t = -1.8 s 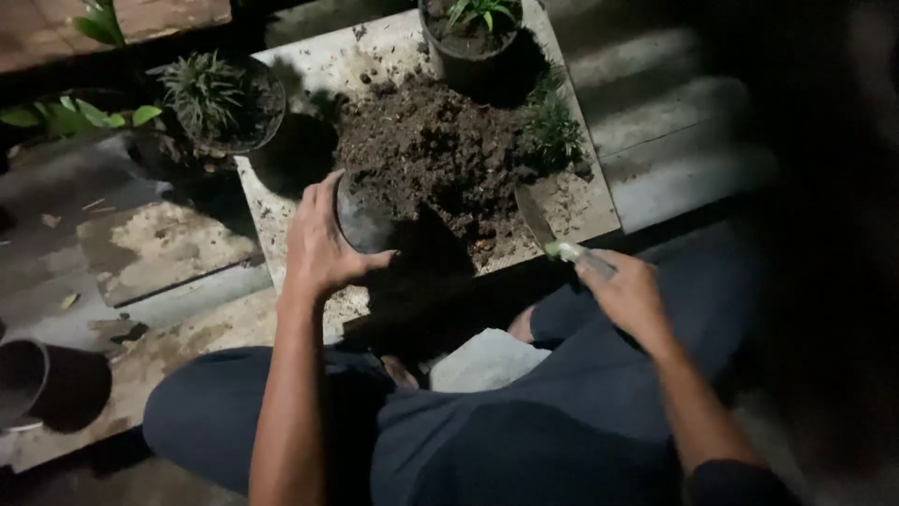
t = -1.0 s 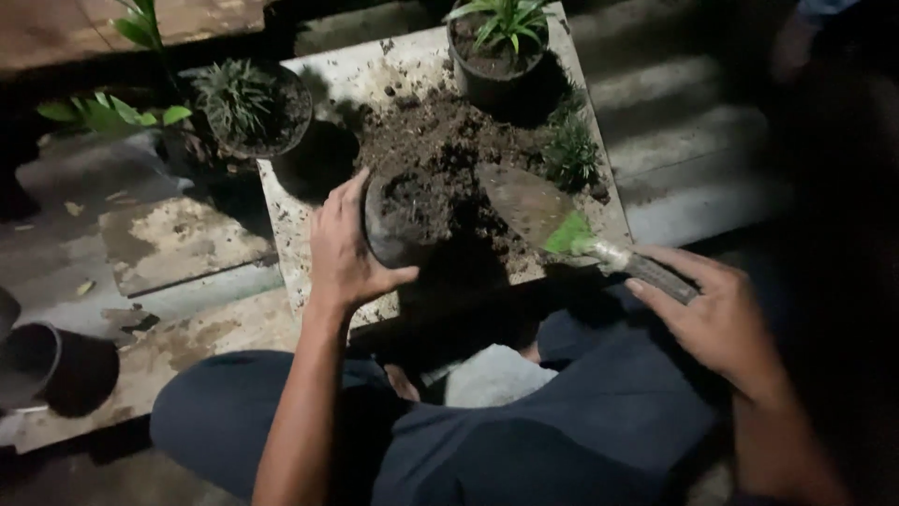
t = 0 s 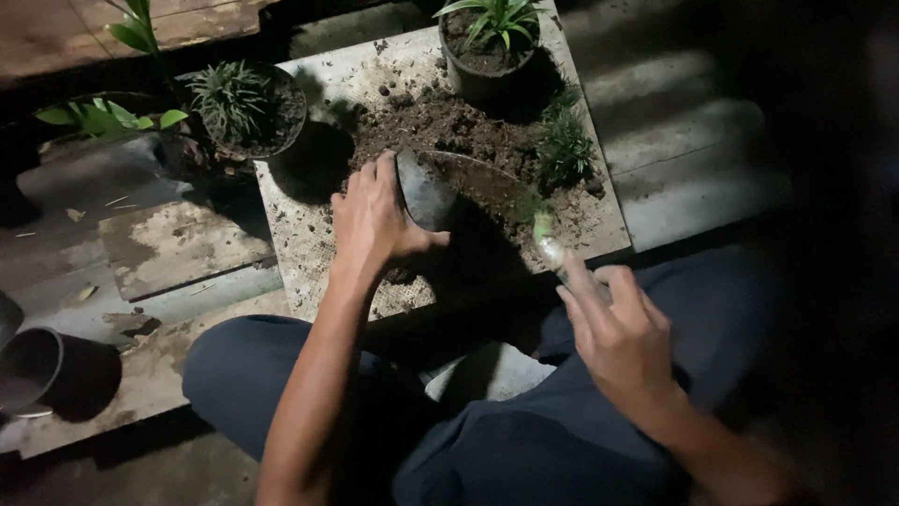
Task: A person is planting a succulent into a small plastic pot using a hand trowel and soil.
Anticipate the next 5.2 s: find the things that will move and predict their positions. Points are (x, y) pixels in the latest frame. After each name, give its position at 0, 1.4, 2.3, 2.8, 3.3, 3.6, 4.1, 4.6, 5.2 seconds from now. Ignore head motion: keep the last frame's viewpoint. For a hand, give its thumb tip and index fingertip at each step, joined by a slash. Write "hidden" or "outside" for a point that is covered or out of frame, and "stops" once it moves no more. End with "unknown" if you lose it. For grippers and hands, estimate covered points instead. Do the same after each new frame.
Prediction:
small black plastic pot: (426, 193) (437, 214) (448, 219) (454, 220) (457, 220) (456, 213) (450, 200) (448, 187) (457, 165)
green-necked hand trowel: (538, 225) (518, 201) (539, 190) (548, 190) (530, 203) (538, 203) (550, 182) (562, 166) (569, 152)
left hand: (446, 242)/(390, 156) (459, 261)/(409, 175) (460, 265)/(421, 176) (457, 272)/(431, 175) (461, 269)/(433, 174) (461, 261)/(431, 166) (456, 254)/(424, 156) (457, 246)/(416, 131) (467, 234)/(424, 112)
right hand: (560, 286)/(562, 253) (543, 256)/(537, 225) (557, 249)/(563, 226) (573, 260)/(578, 226) (555, 264)/(556, 235) (552, 262)/(565, 245) (568, 251)/(573, 216) (578, 243)/(592, 216) (581, 232)/(599, 205)

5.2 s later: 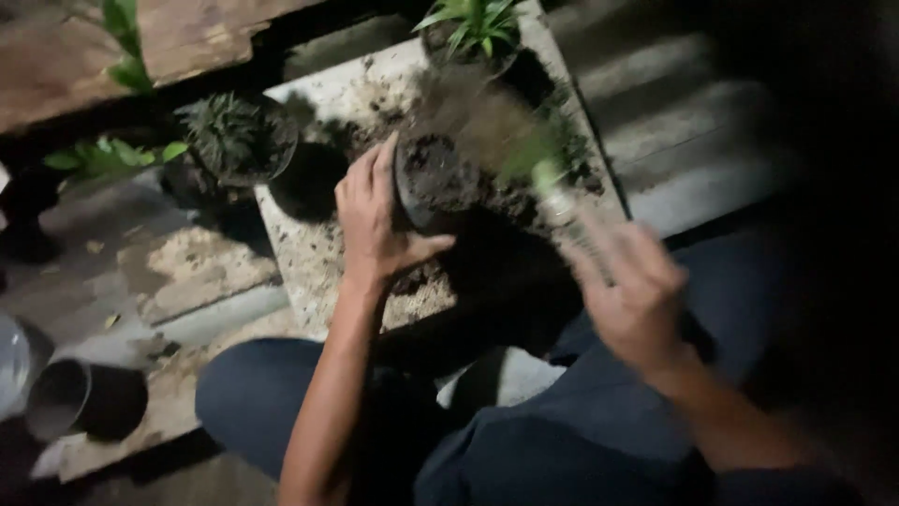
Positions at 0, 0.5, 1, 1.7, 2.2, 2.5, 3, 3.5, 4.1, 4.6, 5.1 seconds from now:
small black plastic pot: (435, 181) (441, 176) (442, 177) (442, 182) (433, 186) (422, 189) (377, 205) (329, 313) (334, 305) (316, 297) (316, 297)
green-necked hand trowel: (541, 163) (584, 212) (578, 211) (583, 209) (569, 197) (545, 197) (566, 174) (527, 211) (537, 209) (556, 195) (551, 196)
left hand: (453, 249)/(395, 133) (453, 236)/(402, 128) (451, 235)/(407, 127) (450, 242)/(407, 132) (452, 244)/(398, 134) (446, 235)/(382, 141) (414, 243)/(336, 178) (276, 317)/(307, 295) (358, 340)/(361, 326) (334, 329)/(341, 311) (351, 299)/(335, 271)
right hand: (561, 244)/(576, 215) (642, 291)/(636, 246) (628, 274)/(613, 237) (635, 275)/(620, 238) (617, 249)/(591, 233) (591, 241)/(563, 222) (581, 241)/(593, 211) (580, 252)/(575, 232) (594, 256)/(592, 233) (609, 246)/(604, 224) (609, 238)/(604, 220)

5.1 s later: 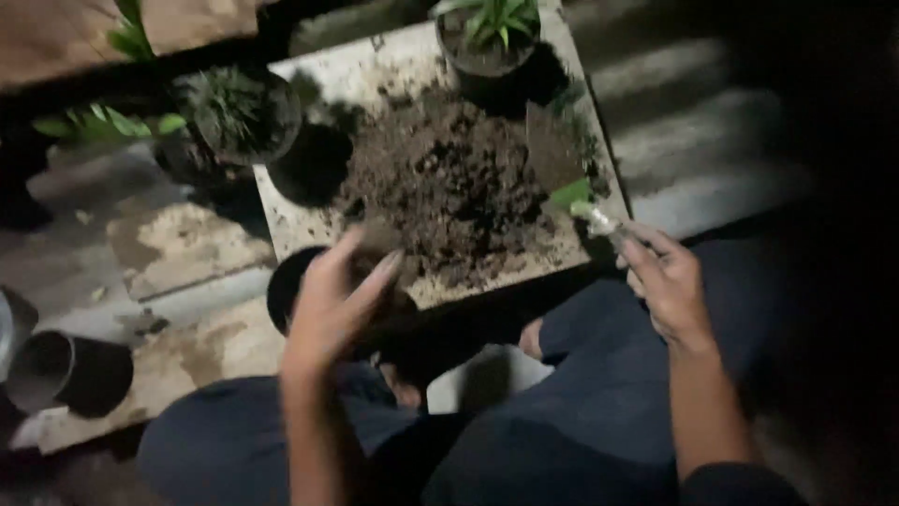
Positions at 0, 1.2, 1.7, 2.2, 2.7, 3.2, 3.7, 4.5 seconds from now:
small black plastic pot: (302, 285) (302, 285) (302, 285) (302, 285) (339, 298) (342, 298) (342, 298) (325, 295)
green-necked hand trowel: (576, 197) (640, 273) (592, 231) (563, 231) (558, 223) (552, 221) (551, 217) (563, 206)
right hand: (633, 246)/(629, 226) (672, 313)/(675, 288) (604, 261)/(619, 246) (583, 257)/(588, 261) (567, 241)/(583, 236) (552, 231)/(566, 223) (554, 233)/(568, 221) (580, 224)/(591, 211)

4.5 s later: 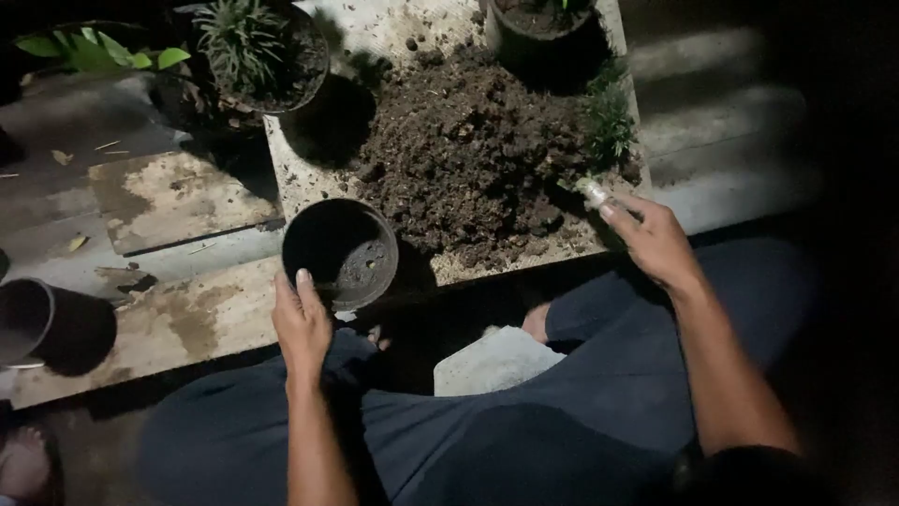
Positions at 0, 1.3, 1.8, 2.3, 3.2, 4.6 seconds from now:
small black plastic pot: (340, 256) (344, 237) (346, 238) (343, 239) (309, 253) (351, 240)
green-necked hand trowel: (583, 187) (398, 205) (367, 227) (365, 242) (441, 273) (451, 248)
left hand: (302, 269)/(281, 260) (284, 260)/(286, 239) (290, 264)/(284, 246) (294, 260)/(289, 251) (260, 282)/(262, 276) (297, 264)/(289, 249)
right hand: (602, 207)/(608, 195) (436, 214)/(443, 205) (418, 249)/(394, 230) (398, 254)/(414, 246) (486, 274)/(484, 270) (465, 270)/(465, 257)

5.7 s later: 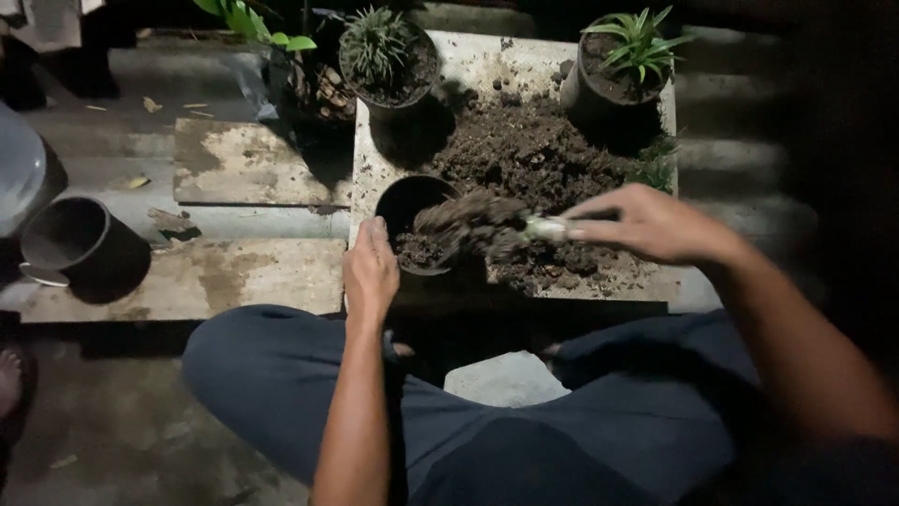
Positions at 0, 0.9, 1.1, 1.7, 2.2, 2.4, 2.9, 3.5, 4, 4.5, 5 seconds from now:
green-necked hand trowel: (527, 226) (456, 243) (455, 226) (665, 255) (641, 292) (603, 268) (582, 257) (593, 258) (594, 257) (611, 259) (626, 257)
left hand: (374, 225)/(378, 221) (363, 231)/(361, 222) (368, 237)/(365, 226) (370, 236)/(375, 231) (365, 233)/(360, 223) (368, 232)/(361, 220) (365, 236)/(355, 222) (365, 235)/(359, 224) stops
right hand: (575, 234)/(568, 223) (501, 255)/(477, 246) (495, 246)/(477, 244) (744, 276)/(729, 264) (682, 315)/(682, 306) (633, 291)/(635, 283) (595, 273)/(595, 269) (607, 273)/(607, 271) (602, 272)/(607, 269) (626, 276)/(631, 272) (644, 271)/(644, 266)

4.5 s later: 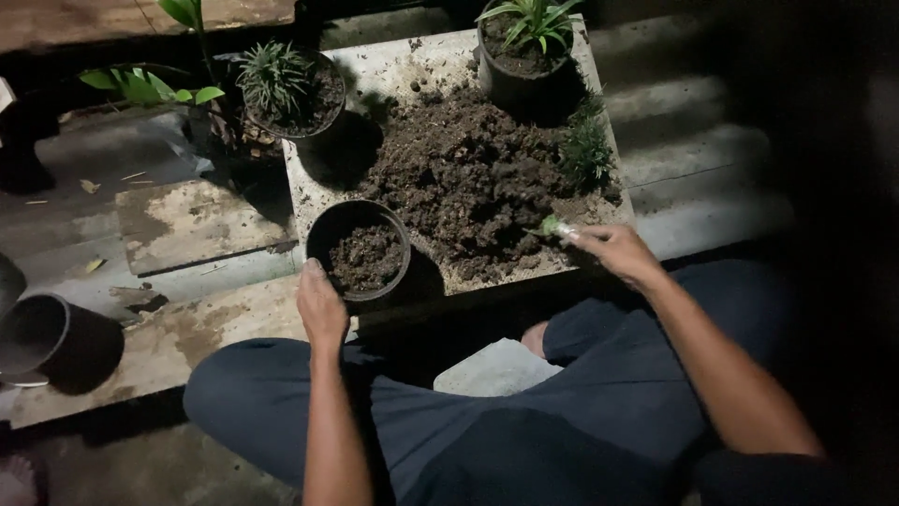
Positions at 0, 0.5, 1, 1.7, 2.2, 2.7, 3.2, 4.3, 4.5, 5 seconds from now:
green-necked hand trowel: (555, 228) (567, 223) (596, 211) (485, 201) (375, 223) (382, 241) (388, 250) (381, 227) (384, 219) (383, 233)
right hand: (570, 242)/(578, 236) (585, 232)/(588, 227) (628, 224)/(629, 219) (532, 198)/(529, 187) (405, 238)/(412, 236) (441, 264)/(412, 256) (441, 256)/(421, 259) (429, 231)/(408, 238) (435, 230)/(416, 240) (423, 234)/(416, 242)

